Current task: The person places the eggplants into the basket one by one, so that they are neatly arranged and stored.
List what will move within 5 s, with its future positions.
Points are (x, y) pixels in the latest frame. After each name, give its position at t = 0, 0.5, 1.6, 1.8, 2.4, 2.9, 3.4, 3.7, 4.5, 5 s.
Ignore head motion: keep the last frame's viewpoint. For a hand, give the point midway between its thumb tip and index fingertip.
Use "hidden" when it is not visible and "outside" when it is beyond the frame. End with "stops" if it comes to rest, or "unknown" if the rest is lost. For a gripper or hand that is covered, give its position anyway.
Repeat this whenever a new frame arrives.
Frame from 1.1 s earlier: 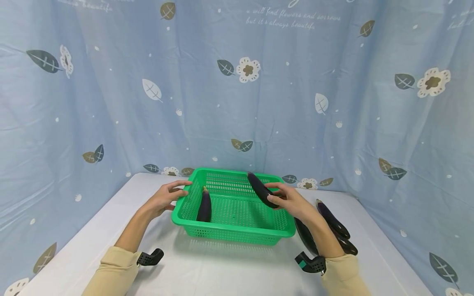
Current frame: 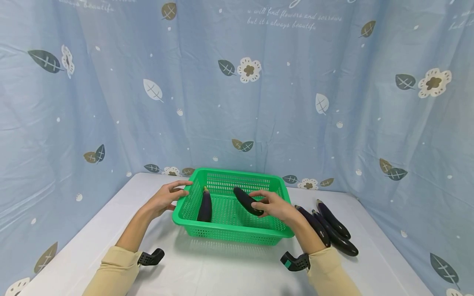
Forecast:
short dark purple eggplant: (247, 201) (241, 204) (230, 204) (229, 204) (225, 204) (223, 203) (221, 203) (220, 204) (217, 207) (216, 208)
right hand: (249, 201) (242, 203) (230, 201) (228, 201) (223, 201) (222, 200) (218, 200) (217, 201) (214, 209) (214, 211)

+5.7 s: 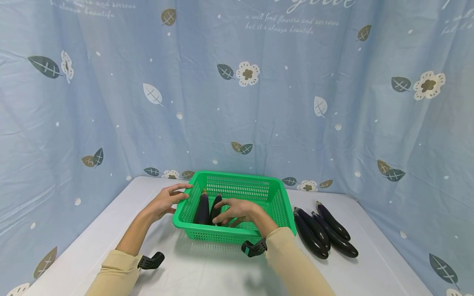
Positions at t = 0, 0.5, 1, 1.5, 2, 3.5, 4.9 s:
right hand: (211, 217) (213, 217) (215, 215) (219, 216) (226, 216) (273, 202) (314, 207)

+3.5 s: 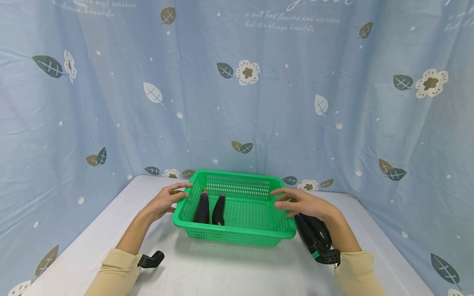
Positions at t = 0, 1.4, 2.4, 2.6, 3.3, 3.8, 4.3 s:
right hand: (273, 201) (314, 207) (327, 206) (329, 208) (330, 216) (330, 220) (330, 221)

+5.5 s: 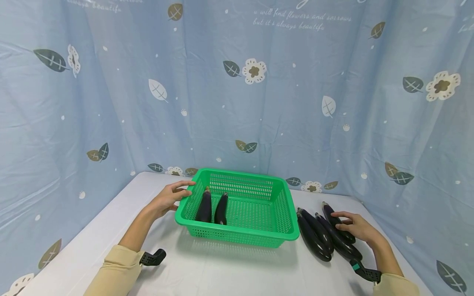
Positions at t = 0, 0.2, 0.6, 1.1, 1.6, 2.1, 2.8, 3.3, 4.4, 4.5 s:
slender dark purple eggplant: (338, 223) (338, 222) (338, 220) (338, 217) (337, 215) (337, 213) (333, 210) (331, 209) (324, 206) (323, 206)
right hand: (335, 222) (335, 222) (335, 220) (334, 216) (333, 213) (332, 210) (328, 208) (327, 206) (320, 205) (319, 205)

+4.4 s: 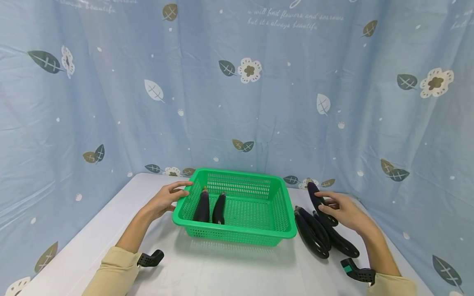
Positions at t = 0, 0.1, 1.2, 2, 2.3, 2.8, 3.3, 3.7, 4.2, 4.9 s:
slender dark purple eggplant: (321, 204) (319, 204) (308, 201) (297, 198) (293, 196) (285, 196) (280, 197) (276, 197) (272, 198) (263, 202)
right hand: (317, 203) (315, 203) (305, 201) (294, 195) (290, 195) (282, 194) (276, 194) (272, 195) (267, 197) (257, 201)

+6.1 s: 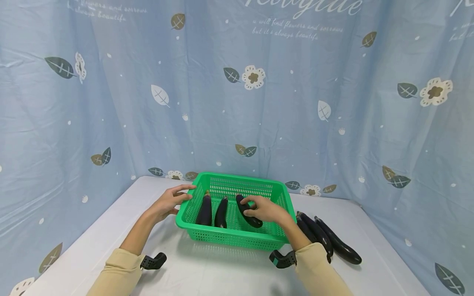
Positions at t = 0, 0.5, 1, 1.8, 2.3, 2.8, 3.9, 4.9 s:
slender dark purple eggplant: (248, 212) (244, 214) (239, 215) (231, 217) stops
right hand: (240, 211) (235, 213) (232, 213) (223, 216) (224, 217) (223, 218) (228, 216) (245, 210)

